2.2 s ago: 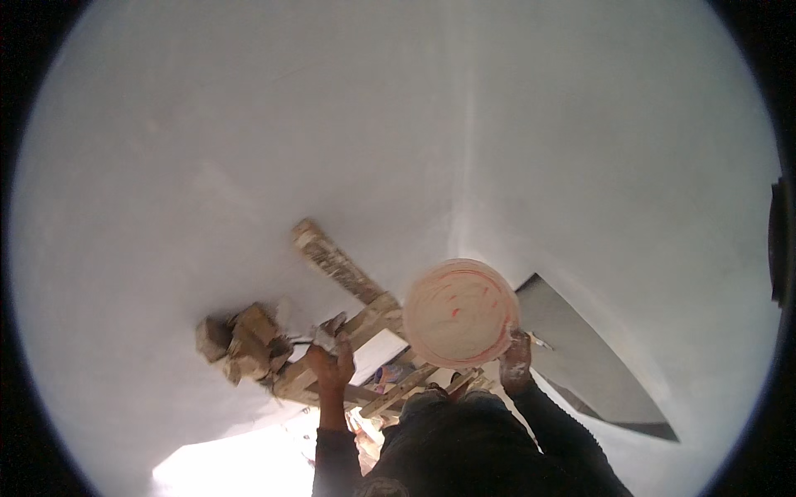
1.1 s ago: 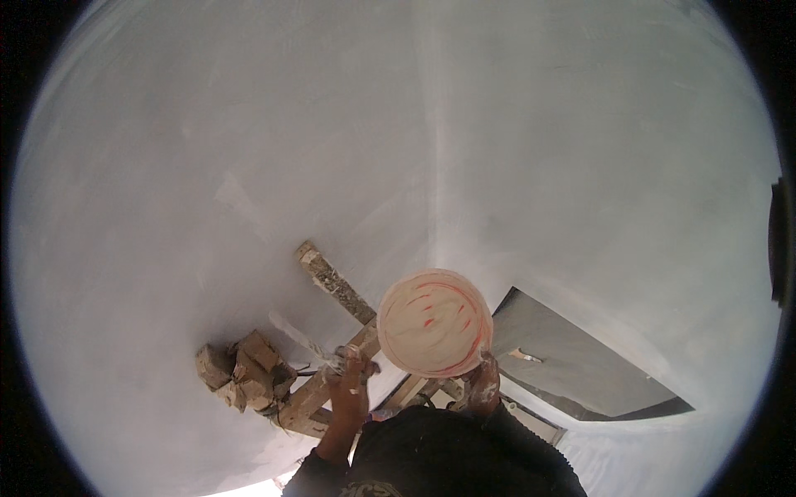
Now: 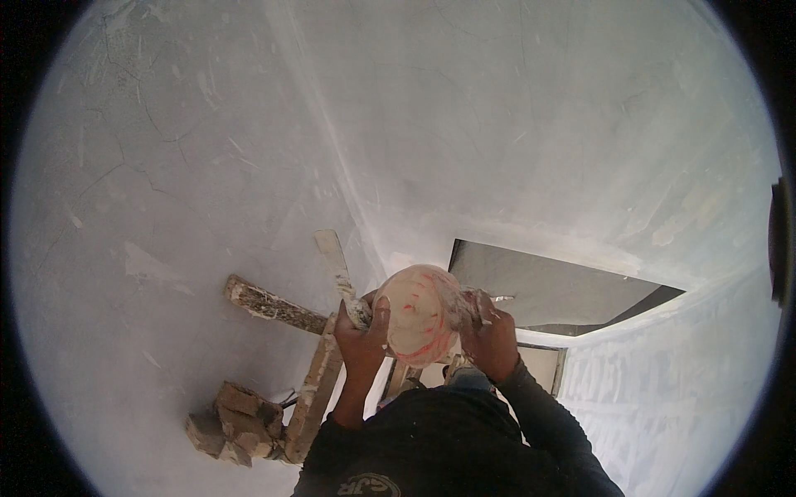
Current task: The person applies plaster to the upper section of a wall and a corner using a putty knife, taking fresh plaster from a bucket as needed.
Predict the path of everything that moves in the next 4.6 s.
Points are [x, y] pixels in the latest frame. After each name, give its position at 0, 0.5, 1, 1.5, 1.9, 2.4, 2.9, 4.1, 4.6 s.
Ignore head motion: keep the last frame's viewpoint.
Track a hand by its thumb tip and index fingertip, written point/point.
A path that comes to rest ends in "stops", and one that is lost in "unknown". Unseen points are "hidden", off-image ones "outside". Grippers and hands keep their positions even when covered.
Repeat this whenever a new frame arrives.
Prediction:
pink plaster bucket: [419, 314] [420, 306] [421, 330] [376, 315] [379, 318] [380, 322] [372, 334] [374, 328] [386, 338]
narrow putty knife: [341, 276] [365, 250] [358, 282] [320, 263] [322, 264] [327, 279] [321, 288] [319, 286] [333, 280]
wide plaster-covered scraper: [468, 306] [426, 316] [465, 285] [655, 118] [639, 85] [670, 7] [561, 197] [539, 164] outside
left hand: [385, 303]/[376, 298] [389, 284]/[382, 285] [381, 310]/[384, 308] [334, 298]/[341, 284] [344, 304]/[342, 287] [354, 312]/[351, 297] [354, 327]/[349, 310] [348, 324]/[343, 304] [351, 324]/[352, 306]
right hand: [462, 318]/[469, 295] [429, 324]/[429, 299] [481, 302]/[476, 281] [655, 139]/[662, 126] [636, 122]/[635, 103] [680, 40]/[674, 23] [555, 216]/[552, 196] [538, 193]/[541, 173] [549, 37]/[535, 17]

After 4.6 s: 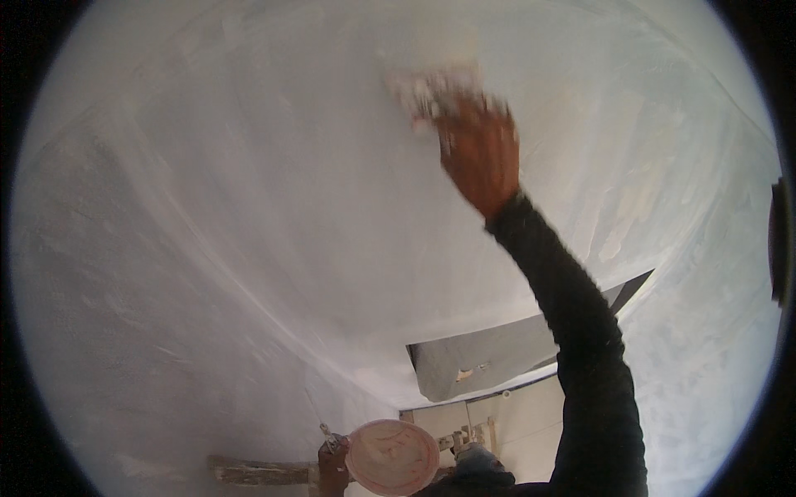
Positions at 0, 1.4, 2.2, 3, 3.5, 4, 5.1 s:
pink plaster bucket: [392, 457] [394, 451] [386, 442] stops
narrow putty knife: [321, 422] [320, 415] [319, 402] [324, 399] [322, 403] stops
wide plaster-covered scraper: [430, 92] [433, 44] [402, 428] [402, 426] [401, 114] [374, 66] [417, 25]
left hand: [353, 456]/[348, 439] [345, 436]/[350, 443] [347, 426]/[351, 426] [348, 422]/[355, 424] [349, 425]/[355, 428] [346, 426]/[353, 426] [344, 427]/[349, 432]
right hand: [451, 134]/[432, 117] [464, 88]/[443, 66] [409, 440]/[393, 432] [416, 421]/[406, 415] [417, 148]/[402, 123] [403, 107]/[379, 84] [444, 65]/[434, 49]

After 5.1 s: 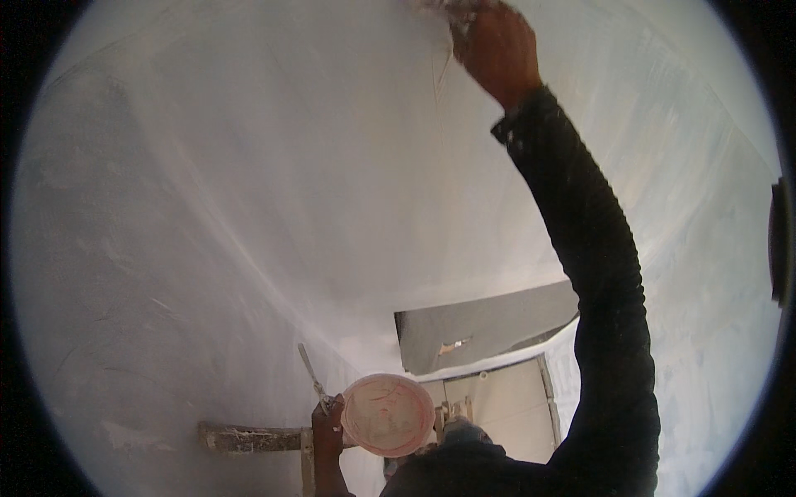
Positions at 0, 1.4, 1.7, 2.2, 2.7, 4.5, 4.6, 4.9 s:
pink plaster bucket: [388, 415] [379, 416] [382, 413] [370, 411] [375, 416] stops
narrow putty knife: [313, 376] [310, 381] [315, 382] [303, 378] [307, 384] [307, 384] [307, 383] [315, 393]
wide plaster-covered scraper: [442, 9] [437, 172] [508, 141] [551, 189] [486, 167] [490, 193] [513, 163] [587, 62]
left hand: [341, 399]/[345, 405] [333, 400]/[342, 405] [337, 401]/[342, 406] [332, 407]/[330, 396] [338, 410]/[338, 401] [338, 410]/[337, 399] [337, 410]/[337, 400] [332, 403]/[341, 408]
right hand: [462, 48]/[455, 32] [439, 207]/[445, 194] [475, 186]/[480, 172] [535, 190]/[546, 185] [497, 194]/[497, 182] [503, 220]/[506, 206] [522, 196]/[528, 183] [588, 72]/[589, 61]

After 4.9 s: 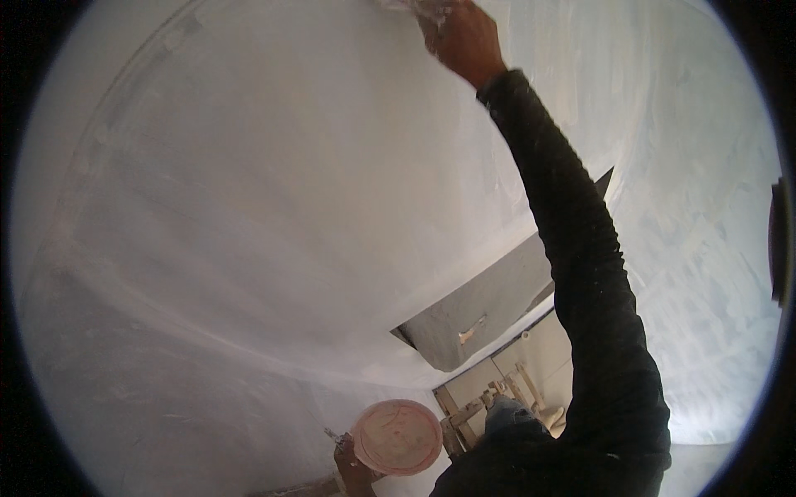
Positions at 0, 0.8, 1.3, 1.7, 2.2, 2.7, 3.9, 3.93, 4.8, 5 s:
pink plaster bucket: [397, 437] [397, 444] [393, 434] [399, 435] [396, 429] [406, 425] [405, 422] stops
narrow putty knife: [332, 435] [331, 437] [331, 429] [338, 428] [335, 422] [328, 413] [332, 412] [333, 412] [335, 410] [338, 405]
wide plaster-covered scraper: [414, 6] [387, 279] [363, 261] [413, 263] [351, 266] [432, 363] [387, 379] [382, 374] [197, 246] [112, 120]
left hand: [349, 439]/[362, 440] [348, 441]/[361, 440] [343, 432]/[357, 433] [362, 436]/[360, 428] [365, 435]/[363, 425] [357, 423]/[360, 421] [362, 425]/[367, 425] [362, 425]/[367, 426] [363, 424]/[371, 425] [367, 420]/[374, 421]
right hand: [420, 16]/[417, 4] [392, 295]/[389, 286] [377, 280]/[372, 270] [412, 282]/[416, 271] [365, 288]/[360, 277] [448, 363]/[436, 350] [399, 375]/[388, 367] [392, 366]/[381, 356] [208, 243]/[188, 241] [135, 124]/[125, 117]

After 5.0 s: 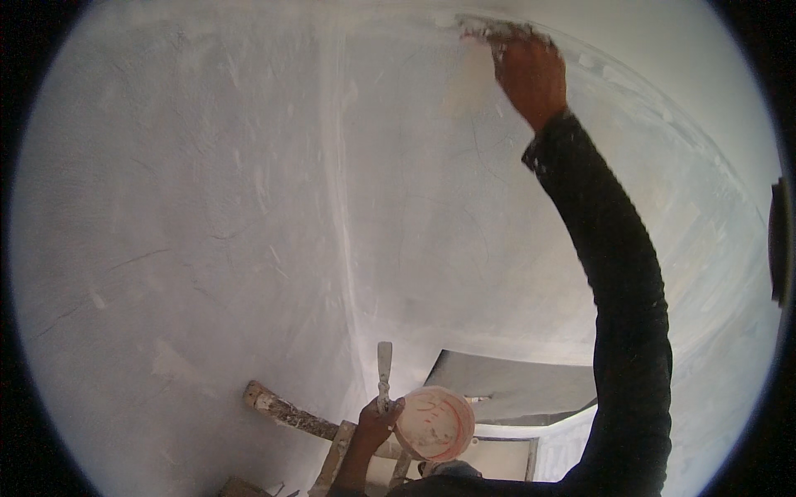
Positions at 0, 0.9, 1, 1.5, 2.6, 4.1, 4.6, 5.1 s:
wide plaster-covered scraper: [489, 30] [547, 73] [533, 43] [516, 252] [492, 266] [488, 328] [471, 415] [428, 450]
left hand: [401, 404]/[399, 408] [398, 406]/[394, 411] [398, 407]/[394, 411] [397, 405]/[394, 413] [393, 417]/[395, 403] [393, 407]/[395, 409] [403, 405]/[394, 403] [404, 409]/[393, 409]
right hand: [506, 58]/[498, 42] [558, 108]/[556, 89] [547, 79]/[545, 65] [522, 268]/[514, 247] [494, 283]/[484, 269] [490, 342]/[482, 332] [474, 423]/[458, 413] [436, 446]/[426, 433]

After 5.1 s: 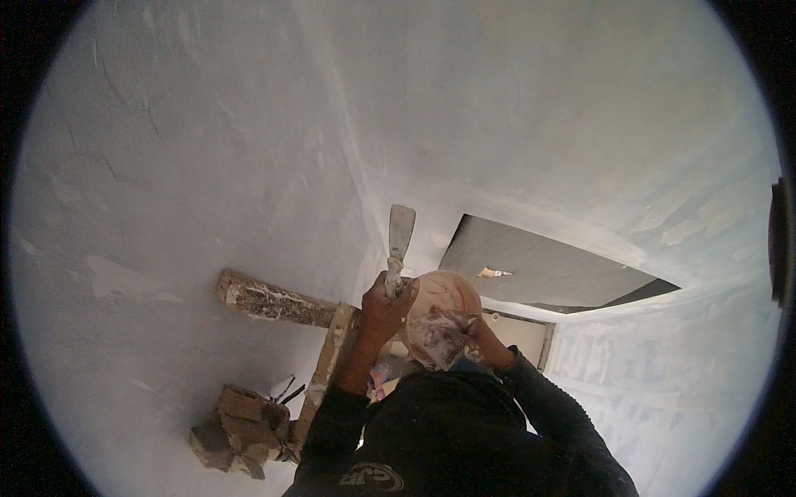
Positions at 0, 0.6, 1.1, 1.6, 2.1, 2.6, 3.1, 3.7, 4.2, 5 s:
narrow putty knife: [398, 248] [378, 245] [383, 245] [392, 243] [399, 246] [397, 249] [397, 247] [402, 282] [399, 274] [393, 265]
wide plaster-covered scraper: [439, 337] [472, 309] outside [436, 6] [433, 87] outside hidden [426, 160] [418, 132] [467, 180]
left hand: [414, 285]/[403, 284] [407, 280]/[402, 273] [408, 282]/[405, 279] [415, 280]/[409, 277] [419, 287]/[409, 284] [416, 287]/[409, 283] [418, 290]/[412, 280] [418, 311]/[408, 308] [412, 317]/[415, 302] [414, 293]/[406, 285]
right hand: [448, 334]/[439, 316] [486, 314]/[478, 297] outside [453, 27]/[422, 4] [431, 97]/[413, 83] outside unknown

